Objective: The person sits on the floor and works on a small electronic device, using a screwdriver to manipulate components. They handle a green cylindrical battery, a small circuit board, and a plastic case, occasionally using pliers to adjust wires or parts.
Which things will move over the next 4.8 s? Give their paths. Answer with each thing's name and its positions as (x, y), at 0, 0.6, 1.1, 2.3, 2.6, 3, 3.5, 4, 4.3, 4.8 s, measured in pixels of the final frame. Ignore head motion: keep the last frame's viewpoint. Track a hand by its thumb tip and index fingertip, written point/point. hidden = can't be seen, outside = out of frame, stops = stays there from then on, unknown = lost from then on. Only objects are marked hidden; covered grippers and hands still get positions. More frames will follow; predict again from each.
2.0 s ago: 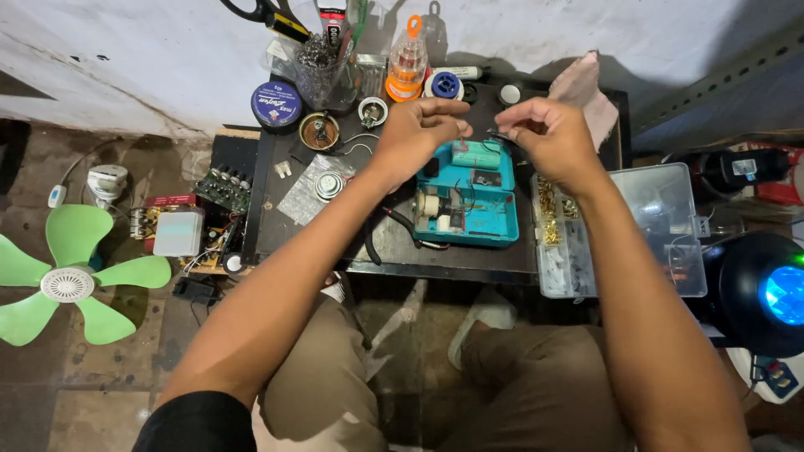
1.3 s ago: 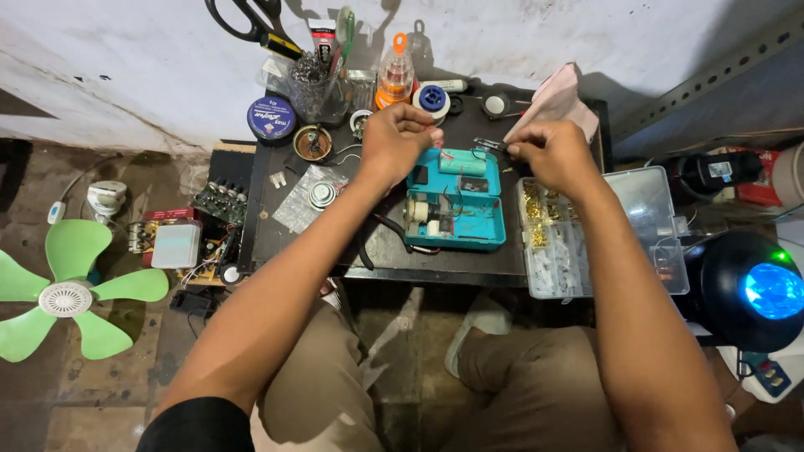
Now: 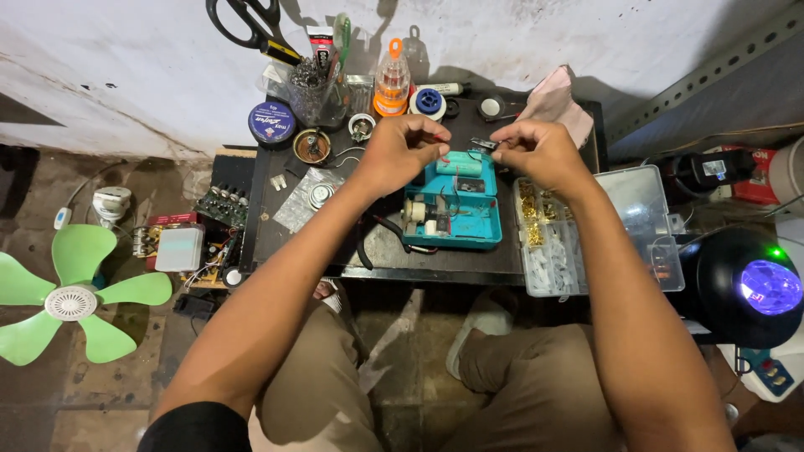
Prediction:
green cylindrical battery pack with wires: (459, 163) (459, 163) (460, 163) (454, 160) (456, 158) (477, 131) (552, 131) (555, 132) (560, 138) (560, 138)
left hand: (446, 149)/(450, 138) (426, 137)/(437, 107) (416, 152)/(430, 97) (389, 137)/(386, 105) (386, 136)/(382, 102) (384, 136)/(380, 104) (385, 133)/(381, 104) (385, 134)/(381, 103) (388, 133)/(386, 102) (424, 154)/(430, 142)
right hand: (494, 159)/(493, 136) (501, 161)/(501, 139) (477, 180)/(480, 150) (455, 170)/(472, 150) (455, 170)/(464, 147) (477, 151)/(487, 126) (543, 151)/(562, 130) (556, 147)/(564, 121) (584, 143)/(597, 97) (511, 188)/(498, 166)

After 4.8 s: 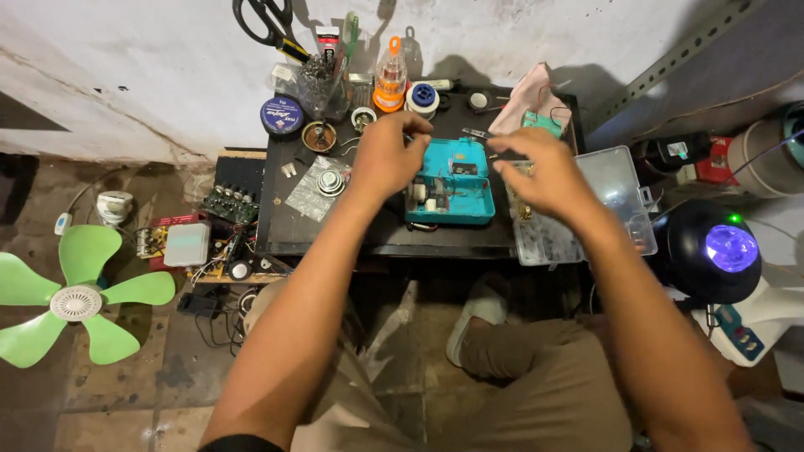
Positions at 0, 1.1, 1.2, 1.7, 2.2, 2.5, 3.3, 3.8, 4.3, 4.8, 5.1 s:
teal plastic device case: (450, 183) (450, 183) (450, 183) (450, 183) (450, 183) (450, 183) (450, 183) (450, 183) (450, 183) (463, 166) (468, 148)
left hand: (425, 138)/(430, 128) (450, 169)/(459, 151) (454, 170)/(461, 151) (456, 168)/(463, 150) (456, 160)/(461, 140) (459, 159)/(463, 139) (460, 169)/(466, 153) (452, 144)/(458, 130) (415, 154)/(388, 158) (422, 145)/(403, 155) (426, 123)/(421, 158)
right hand: (503, 166)/(491, 146) (502, 173)/(497, 166) (500, 175)/(495, 167) (502, 175)/(497, 168) (499, 173)/(495, 166) (499, 171)/(495, 165) (485, 160)/(482, 141) (492, 152)/(491, 138) (483, 189)/(492, 170) (506, 175)/(506, 155) (515, 159)/(512, 135)

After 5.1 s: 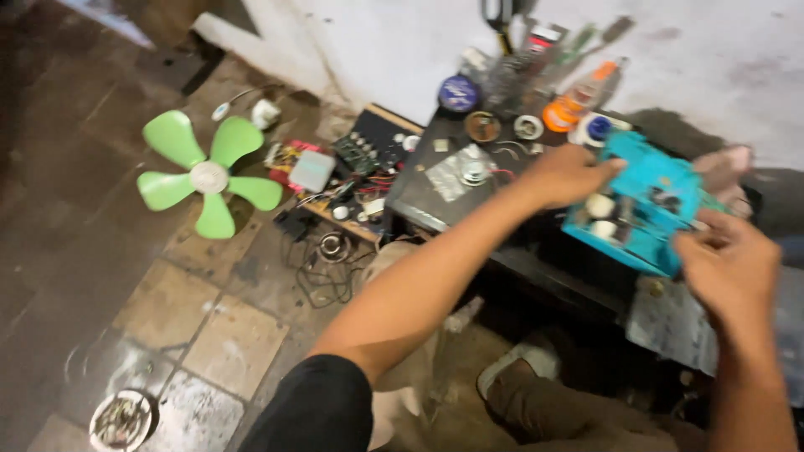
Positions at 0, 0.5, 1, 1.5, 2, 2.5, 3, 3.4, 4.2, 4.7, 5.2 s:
teal plastic device case: (634, 205) (631, 199) (736, 266) outside outside outside outside outside outside stops
green cylindrical battery pack with wires: (728, 222) (728, 222) (728, 222) (728, 222) (728, 222) (728, 222) (728, 222) (728, 222) (728, 222) (696, 215) (711, 214)
left hand: (626, 162)/(590, 192) (626, 165)/(606, 187) (636, 222)/(623, 235) (657, 261)/(643, 278) (643, 260)/(624, 265) (619, 236)/(605, 242) (592, 216)/(577, 225) (595, 211)/(576, 224) (581, 198)/(567, 203) (560, 180)/(554, 179) (548, 155)/(545, 153)
right hand: (684, 239)/(691, 214) (685, 235)/(690, 212) (734, 296)/(743, 276) outside outside outside outside outside (759, 361)/(777, 345) (687, 228)/(699, 210) (700, 226)/(716, 208)

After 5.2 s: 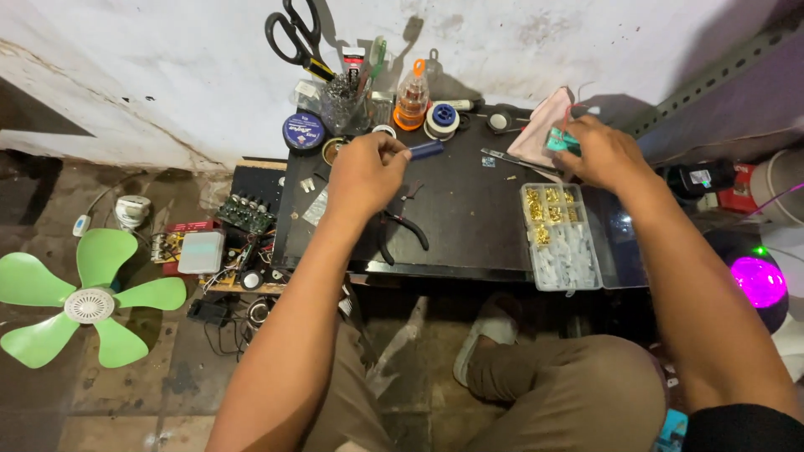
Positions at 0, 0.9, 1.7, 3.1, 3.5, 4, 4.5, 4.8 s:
green cylindrical battery pack with wires: (564, 142) (462, 218) (470, 217) stops
small brass crimp terminal: (511, 178) (511, 178) (511, 178) (511, 178) (511, 178) (511, 178) (520, 173) (526, 170)
left hand: (402, 155)/(401, 154) (438, 190)/(443, 166) (469, 196)/(482, 166) (466, 195)/(478, 174) (481, 162)/(492, 145) (513, 167)/(513, 164) (518, 176)/(517, 174) (513, 179)/(511, 176)
right hand: (561, 156)/(566, 134) (468, 235)/(458, 206) (580, 194)/(577, 194) (555, 196)/(550, 194) (554, 195)/(552, 195) (552, 195)/(557, 190) (562, 191)/(559, 183) (563, 185)/(560, 178)

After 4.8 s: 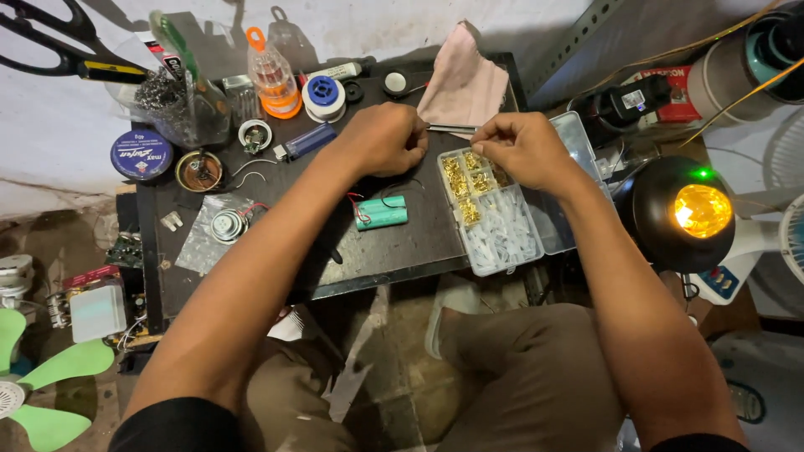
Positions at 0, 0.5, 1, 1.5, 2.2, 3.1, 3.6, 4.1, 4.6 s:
small brass crimp terminal: (432, 141) (440, 132) (447, 140) (447, 136) (452, 136) (450, 145) (416, 237) (386, 255) (389, 248)
small brass crimp terminal: (475, 147) (466, 129) (453, 139) (453, 136) (459, 136) (457, 140) (423, 225) (394, 247) (400, 239)
left hand: (421, 154)/(419, 150) (433, 134)/(446, 112) (441, 142)/(454, 116) (447, 137)/(456, 109) (449, 137)/(459, 107) (451, 144)/(453, 119) (404, 240)/(410, 216) (376, 264)/(378, 237) (380, 256)/(386, 236)
right hand: (478, 149)/(474, 141) (469, 131)/(467, 124) (457, 140)/(456, 138) (459, 136)/(457, 134) (461, 136)/(459, 126) (458, 141)/(461, 129) (443, 226)/(431, 213) (404, 255)/(397, 239) (409, 238)/(403, 233)

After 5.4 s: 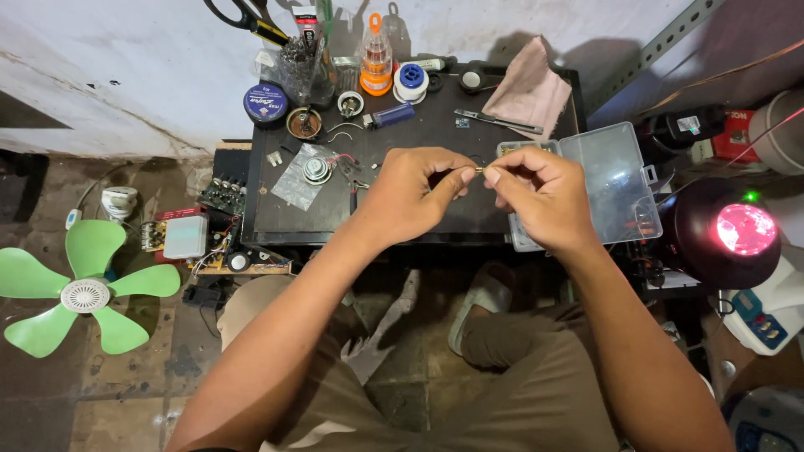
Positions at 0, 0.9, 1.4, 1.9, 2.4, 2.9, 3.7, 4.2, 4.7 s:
small brass crimp terminal: (477, 169) (482, 182) (489, 163) (491, 168) (496, 173) (503, 163) (503, 164) stops
small brass crimp terminal: (482, 169) (487, 184) (499, 163) (496, 169) (501, 174) (509, 161) (507, 156) (508, 163) (509, 166)
left hand: (468, 166)/(475, 180) (473, 178)/(481, 196) (468, 151)/(480, 180) (483, 163)/(475, 191) (488, 172)/(484, 194) (489, 160)/(501, 178) (493, 170)/(503, 164) stops
right hand: (493, 171)/(489, 170) (497, 180)/(493, 182) (512, 159)/(505, 160) (505, 165)/(501, 172) (511, 170)/(507, 175) (521, 151)/(512, 151) (525, 149)/(510, 150) (516, 157)/(500, 154) (506, 169)/(498, 159)

